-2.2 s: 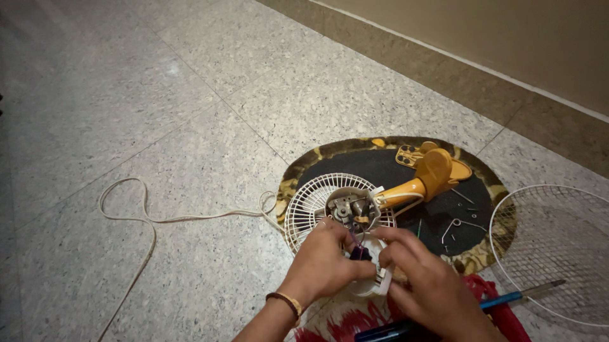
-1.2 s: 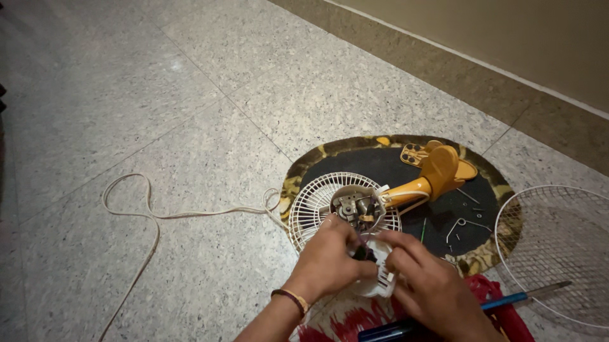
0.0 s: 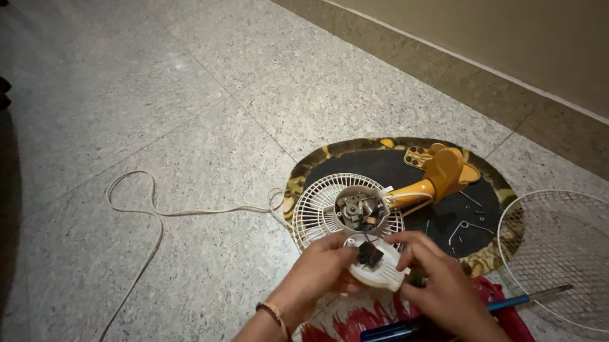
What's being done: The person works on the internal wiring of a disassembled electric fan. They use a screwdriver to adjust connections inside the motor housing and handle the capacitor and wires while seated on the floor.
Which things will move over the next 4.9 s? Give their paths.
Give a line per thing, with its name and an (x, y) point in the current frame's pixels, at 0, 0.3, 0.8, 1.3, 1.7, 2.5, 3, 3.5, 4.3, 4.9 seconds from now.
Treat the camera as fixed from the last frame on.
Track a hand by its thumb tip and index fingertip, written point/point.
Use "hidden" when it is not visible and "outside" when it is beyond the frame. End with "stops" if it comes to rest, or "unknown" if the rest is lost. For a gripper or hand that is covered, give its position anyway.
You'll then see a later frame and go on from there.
white plastic motor cover with black switch: (375, 263) (368, 267) (359, 267) (355, 266) (357, 267) (355, 265) (358, 260) (360, 256) (377, 241) (366, 250)
left hand: (354, 250)/(361, 246) (353, 240)/(360, 239) (344, 231)/(356, 247) (340, 224)/(343, 247) (336, 227)/(345, 255) (333, 225)/(343, 256) (331, 224)/(343, 254) (336, 220)/(356, 256) (359, 248)/(356, 232) (337, 237)/(356, 240)
right hand: (393, 283)/(402, 268) (392, 273)/(382, 242) (363, 270)/(355, 239) (356, 268)/(353, 235) (360, 270)/(354, 238) (355, 262)/(363, 242) (375, 251)/(363, 237) (368, 258)/(360, 233) (384, 248)/(370, 230) (376, 262)/(363, 225)

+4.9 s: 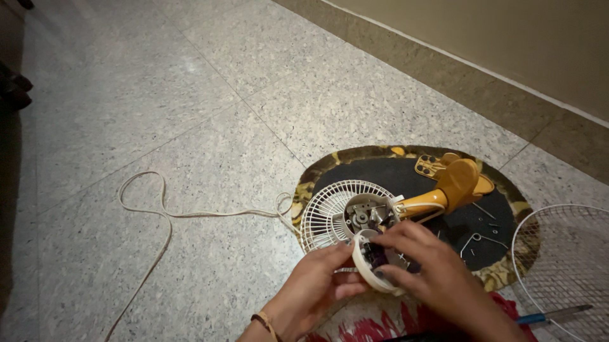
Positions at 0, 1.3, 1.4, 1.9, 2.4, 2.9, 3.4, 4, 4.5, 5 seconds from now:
white plastic motor cover with black switch: (375, 260) (356, 246) (355, 246) (356, 243) (362, 248) (358, 260) (362, 263) (366, 266) stops
left hand: (346, 246)/(365, 249) (343, 254)/(353, 240) (341, 256)/(350, 241) (340, 248)/(361, 248) (329, 230)/(359, 242) (341, 233)/(359, 247) (347, 236)/(362, 247) (356, 232)/(370, 251) (345, 232)/(366, 245) (340, 237)/(361, 245)
right hand: (385, 273)/(373, 235) (377, 282)/(375, 256) (377, 277)/(374, 250) (377, 282)/(373, 260) (389, 288)/(374, 266) (381, 282)/(371, 258) (367, 272)/(365, 235) (376, 275)/(370, 242) (374, 271)/(368, 237) (376, 276)/(371, 234)

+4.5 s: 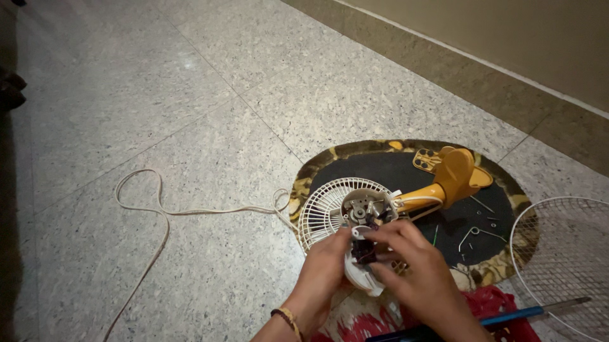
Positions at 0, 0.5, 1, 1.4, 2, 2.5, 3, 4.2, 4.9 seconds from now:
white plastic motor cover with black switch: (364, 260) (364, 262) (362, 263) (363, 265) (364, 267) (364, 265) (365, 266) (365, 273) (362, 277)
left hand: (342, 229)/(364, 242) (337, 234)/(359, 242) (331, 235)/(353, 244) (340, 236)/(356, 245) (345, 241)/(354, 251) (342, 250)/(348, 252) (344, 250)/(352, 249) (337, 263)/(352, 260) (336, 266)/(348, 251)
right hand: (372, 268)/(365, 233) (373, 273)/(369, 230) (380, 272)/(367, 232) (377, 273)/(362, 241) (377, 274)/(365, 238) (379, 273)/(361, 240) (379, 274)/(360, 239) (390, 267)/(377, 250) (382, 265)/(376, 253)

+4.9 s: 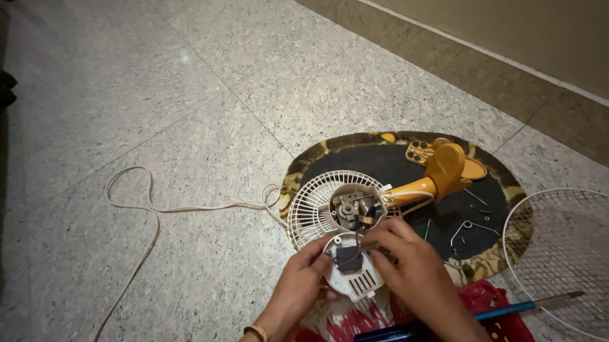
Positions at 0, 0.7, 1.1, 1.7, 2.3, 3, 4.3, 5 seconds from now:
white plastic motor cover with black switch: (353, 266) (345, 264) (349, 260) (352, 261) (348, 240) (383, 239) (380, 248) (372, 256)
left hand: (328, 255)/(340, 239) (353, 262)/(338, 239) (346, 265)/(334, 240) (350, 262)/(341, 233) (340, 247)/(353, 243) (375, 255)/(365, 251) (380, 263)/(357, 238) (366, 262)/(351, 237)
right hand: (373, 254)/(367, 241) (372, 254)/(373, 222) (377, 245)/(363, 235) (375, 254)/(369, 244) (365, 274)/(363, 210) (395, 246)/(383, 217) (393, 258)/(383, 232) (362, 299)/(363, 218)

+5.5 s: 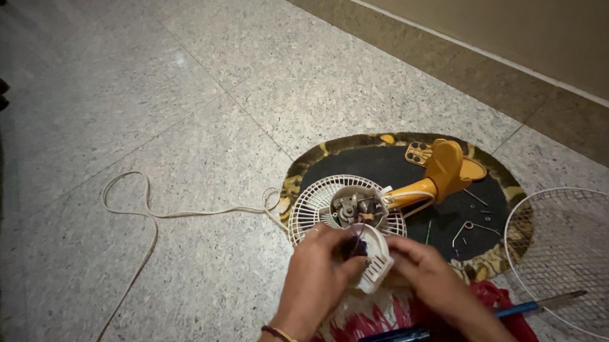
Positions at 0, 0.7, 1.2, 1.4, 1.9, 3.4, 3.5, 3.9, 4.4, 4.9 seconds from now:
white plastic motor cover with black switch: (371, 256) (382, 250) (384, 254) (384, 253) (389, 252) (369, 264) (369, 265) (369, 264) (368, 265) (373, 273)
left hand: (363, 265)/(355, 237) (380, 256)/(361, 233) (377, 258)/(363, 233) (376, 260)/(364, 233) (359, 258)/(366, 232) (346, 245)/(353, 240) (348, 239)/(353, 234) (348, 240)/(355, 237) (348, 240)/(353, 239) (346, 255)/(360, 257)
right hand: (389, 259)/(374, 245) (397, 249)/(385, 228) (393, 255)/(378, 257) (388, 256)/(374, 254) (392, 253)/(377, 258) (377, 273)/(364, 238) (377, 273)/(363, 240) (376, 271)/(363, 236) (373, 276)/(361, 239) (396, 256)/(388, 225)

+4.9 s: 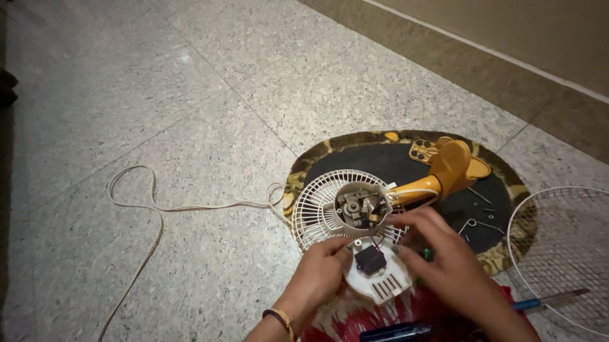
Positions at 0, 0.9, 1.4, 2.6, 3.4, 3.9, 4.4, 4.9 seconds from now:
white plastic motor cover with black switch: (375, 269) (380, 263) (385, 262) (383, 255) (384, 255) (385, 256) (385, 257) (390, 255)
small green screwdriver: (428, 253) (428, 253) (428, 253) (387, 182) (378, 206) (378, 194) (382, 186) (390, 182)
left hand: (349, 250)/(362, 253) (358, 272)/(348, 254) (380, 246)/(340, 184) (362, 262)/(363, 228) (362, 258)/(364, 226) (364, 260)/(364, 221) (372, 262)/(371, 230) (368, 251)/(369, 224)
right hand: (399, 252)/(391, 222) (405, 257)/(396, 237) (469, 242)/(463, 232) (430, 210)/(426, 204) (422, 235)/(419, 224) (420, 237)/(414, 225) (424, 226)/(421, 214) (434, 220)/(429, 210)

